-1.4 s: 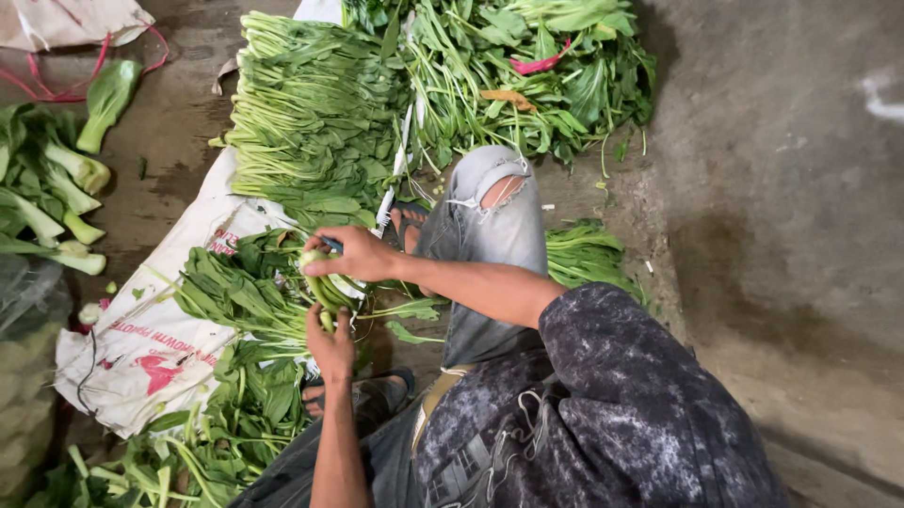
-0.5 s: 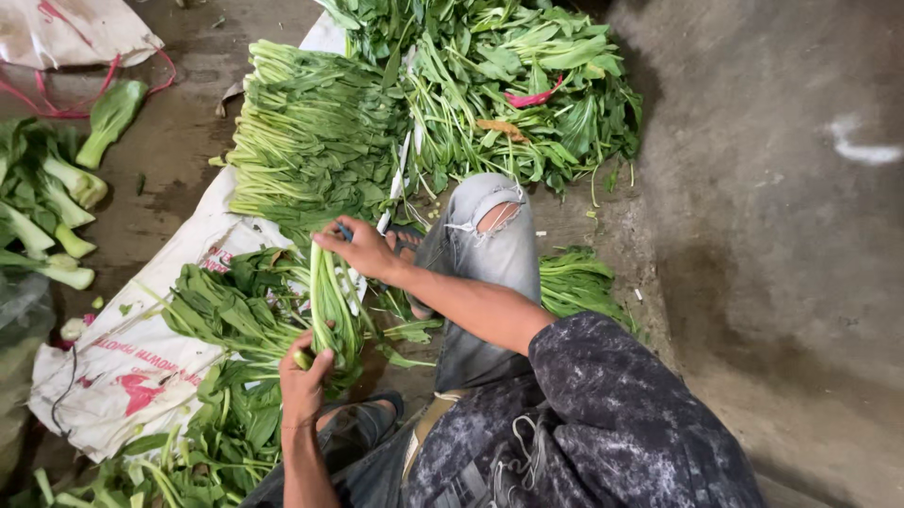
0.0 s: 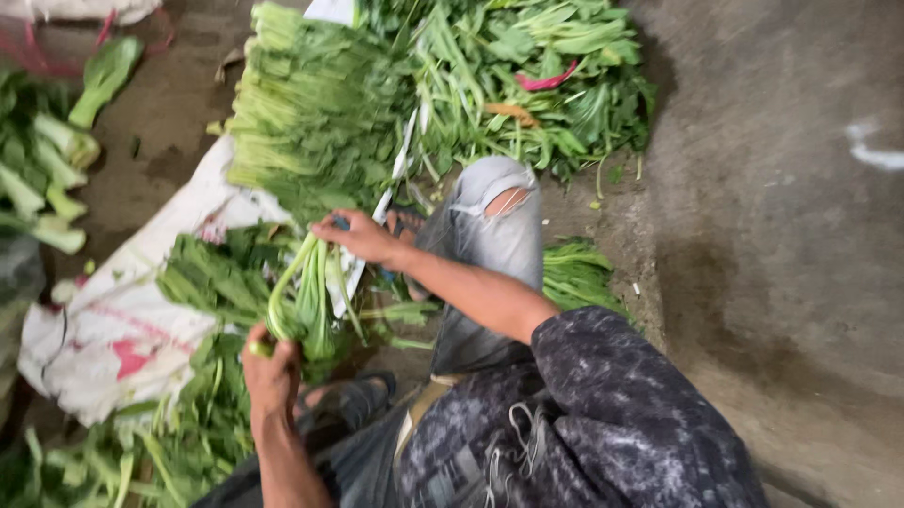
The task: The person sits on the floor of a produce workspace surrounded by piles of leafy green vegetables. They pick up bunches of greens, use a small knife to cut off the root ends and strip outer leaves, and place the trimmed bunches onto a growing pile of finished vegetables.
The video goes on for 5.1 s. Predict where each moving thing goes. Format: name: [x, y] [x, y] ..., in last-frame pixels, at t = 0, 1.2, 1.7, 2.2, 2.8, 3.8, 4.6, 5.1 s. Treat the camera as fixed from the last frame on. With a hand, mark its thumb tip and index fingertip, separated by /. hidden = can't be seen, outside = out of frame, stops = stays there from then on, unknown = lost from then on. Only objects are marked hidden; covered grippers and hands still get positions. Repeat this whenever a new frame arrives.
small blue-handled knife: [339, 222] [342, 234] [325, 291] [321, 318] [330, 317] [373, 267] [350, 294] [350, 314]
bunch of leafy greens with pale stems: [308, 289] [312, 286] [309, 319] [299, 317] [310, 318] [328, 325] [326, 324] [335, 336]
left hand: [292, 338]/[284, 315] [308, 329]/[290, 321] [337, 317]/[301, 291] [321, 323]/[290, 308] [319, 326]/[295, 315] [352, 321]/[323, 307] [363, 332]/[322, 300] [379, 346]/[340, 299]
right hand: [306, 228]/[314, 234] [321, 263]/[327, 233] [313, 331]/[306, 296] [311, 337]/[327, 307] [317, 339]/[333, 306] [384, 277]/[400, 271] [333, 329]/[326, 306] [339, 349]/[325, 320]

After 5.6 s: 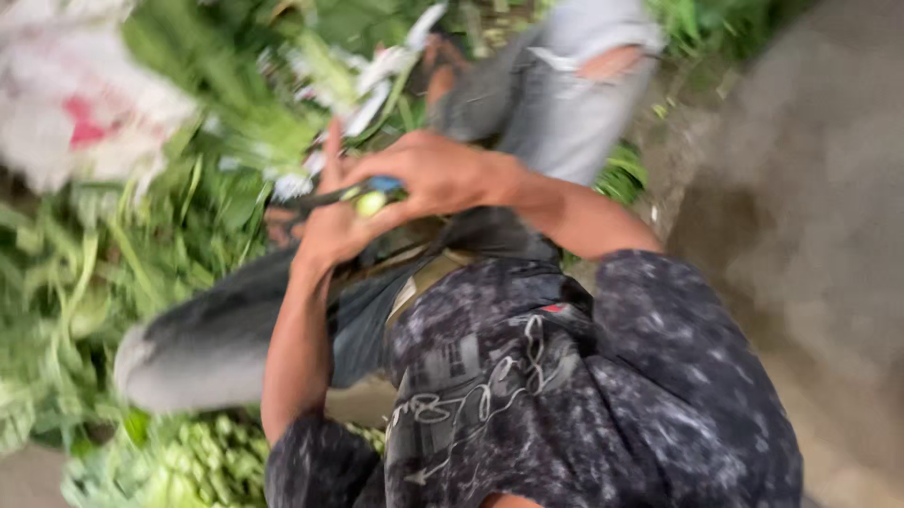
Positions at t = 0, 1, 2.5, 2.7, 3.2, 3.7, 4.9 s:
small blue-handled knife: [370, 186] hidden [577, 117] [571, 114] [611, 120] [616, 147] hidden
bunch of leafy greens with pale stems: [370, 205] [646, 164] [579, 131] [580, 129] [581, 140] [581, 140] hidden
left hand: [399, 214]/[338, 127] [454, 257]/[446, 239] [372, 233]/[378, 229] [376, 233]/[386, 224] [381, 237]/[392, 234] [375, 242]/[382, 231] [310, 164]/[294, 155]
right hand: [378, 227]/[346, 185] [794, 177]/[727, 123] [561, 130]/[570, 109] [552, 123]/[568, 99] [584, 106]/[585, 95] [595, 163]/[601, 144] [590, 133]/[604, 114]

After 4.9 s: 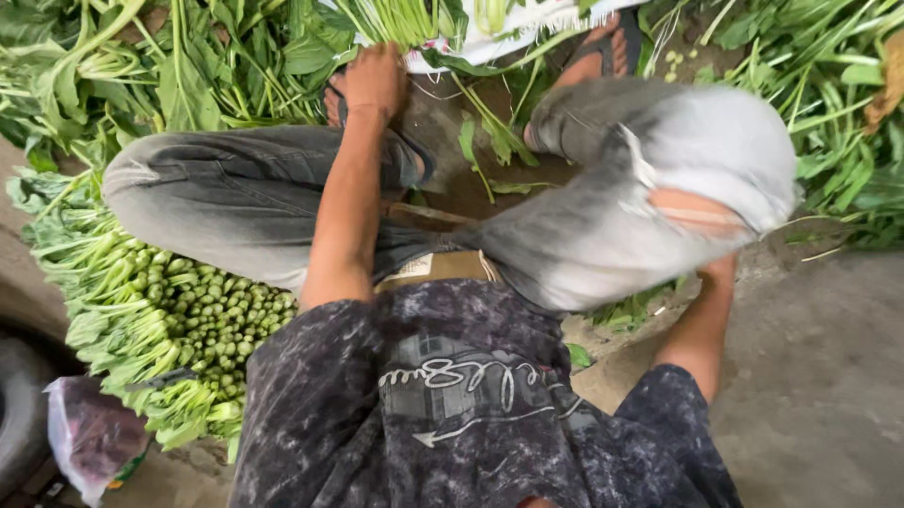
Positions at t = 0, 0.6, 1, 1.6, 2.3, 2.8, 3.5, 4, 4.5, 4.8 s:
small blue-handled knife: hidden hidden hidden outside [582, 163] [720, 146] [587, 138] [555, 145] [510, 127] [495, 109]
bunch of leafy greens with slender stems: [490, 14] outside outside [555, 7] [486, 138] [399, 78] [296, 133] [362, 103] [400, 106] [427, 84]
left hand: [407, 63]/[397, 43] [513, 6]/outside outside [543, 15]/outside [503, 157]/[505, 114] [332, 4]/outside [183, 70]/[226, 68] [278, 8]/[336, 28] [310, 31]/[372, 24] [415, 107]/[440, 14]
right hand: [673, 218]/[698, 207] [729, 198]/[749, 190] [745, 184]/[758, 175] outside [533, 158]/[544, 130] [668, 109]/[681, 90] [527, 156]/[547, 123] [505, 140]/[517, 136] [447, 153]/[475, 113] [433, 121]/[458, 112]

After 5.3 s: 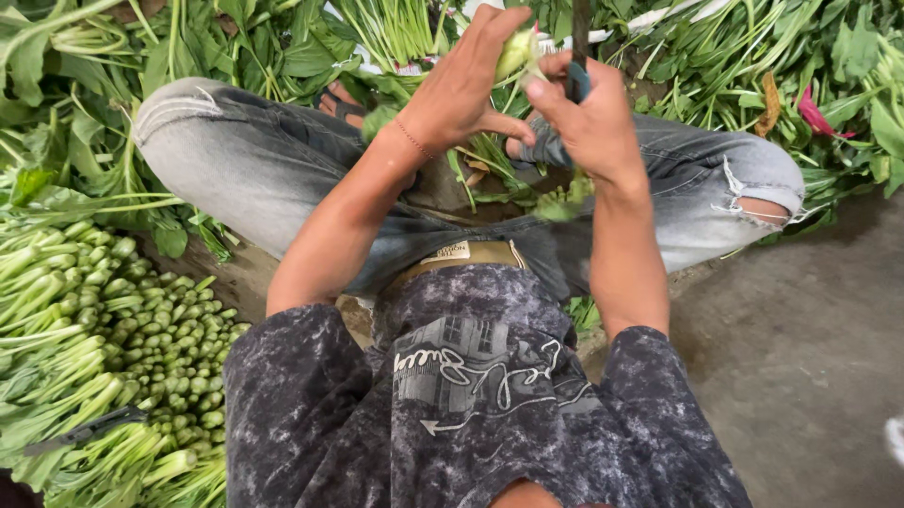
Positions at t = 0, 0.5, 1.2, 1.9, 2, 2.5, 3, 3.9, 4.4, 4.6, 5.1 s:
small blue-handled knife: [579, 71] [572, 99] [518, 140] [540, 93] [542, 92] [546, 94] [582, 95] [634, 123] [582, 154] [636, 216] [721, 313]
bunch of leafy greens with slender stems: [511, 59] [401, 8] [308, 91] [504, 62] [506, 62] [519, 75] [520, 95] [556, 122] [557, 105] [712, 231] [704, 280]
left hand: [530, 123]/[519, 15] outside [234, 88]/[257, 68] [521, 90]/[517, 55] [515, 95]/[519, 58] [522, 105]/[525, 78] [541, 116]/[534, 91] [520, 159]/[542, 112] [520, 176]/[529, 136] [517, 200]/[545, 115] [480, 130]/[484, 65]
right hand: [532, 89]/[538, 81] [529, 98]/[538, 84] [497, 153]/[503, 136] [528, 107]/[550, 91] [529, 103]/[553, 90] [529, 109]/[560, 93] [577, 98]/[602, 90] [580, 133]/[593, 103] [546, 146]/[565, 117] [722, 266]/[759, 260] [700, 315]/[717, 308]

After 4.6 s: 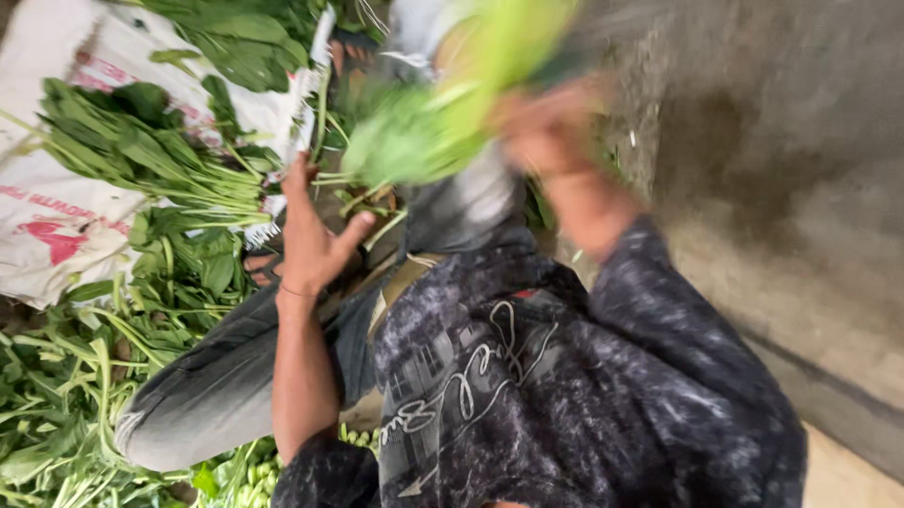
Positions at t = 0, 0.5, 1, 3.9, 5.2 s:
small blue-handled knife: [451, 121] [667, 57] [566, 52] outside [224, 210]
bunch of leafy greens with slender stems: [459, 99] [618, 51] [539, 52] hidden hidden
left hand: [368, 219]/[297, 157] [307, 198]/[251, 164] [288, 213]/[237, 198] [151, 133]/[122, 127] [178, 203]/[238, 187]
right hand: [504, 108]/[525, 65] [650, 81]/[659, 56] [553, 67]/[560, 49] outside [225, 239]/[232, 179]

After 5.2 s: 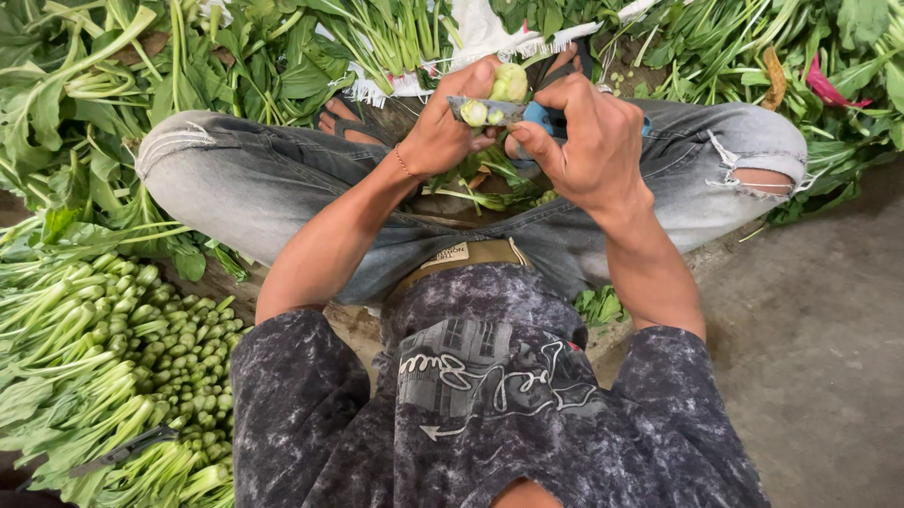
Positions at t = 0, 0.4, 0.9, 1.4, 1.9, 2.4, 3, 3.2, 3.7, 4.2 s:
small blue-handled knife: [525, 113] [535, 109] [588, 110] [523, 135] [618, 85] [568, 110] [558, 107] [554, 95] [537, 99] [552, 95]
bunch of leafy greens with thick base: [506, 87] [506, 89] [503, 113] [507, 111] [505, 141] [513, 115] [507, 108] [504, 122] [498, 134] [498, 128]
left hand: [484, 66]/[509, 97] [486, 66]/[507, 103] [489, 86]/[507, 124] [486, 88]/[504, 126] [495, 110]/[506, 148] [503, 102]/[510, 102] [513, 101]/[491, 81] [508, 95]/[493, 87] [511, 103]/[489, 97] [497, 96]/[493, 58]
right hand: [511, 130]/[548, 101] [520, 128]/[557, 97] [580, 130]/[609, 104] [508, 148]/[550, 121] [608, 100]/[639, 84] [506, 138]/[527, 111] [508, 121]/[529, 109] [514, 129]/[529, 115] [502, 138]/[506, 102] [521, 132]/[524, 116]

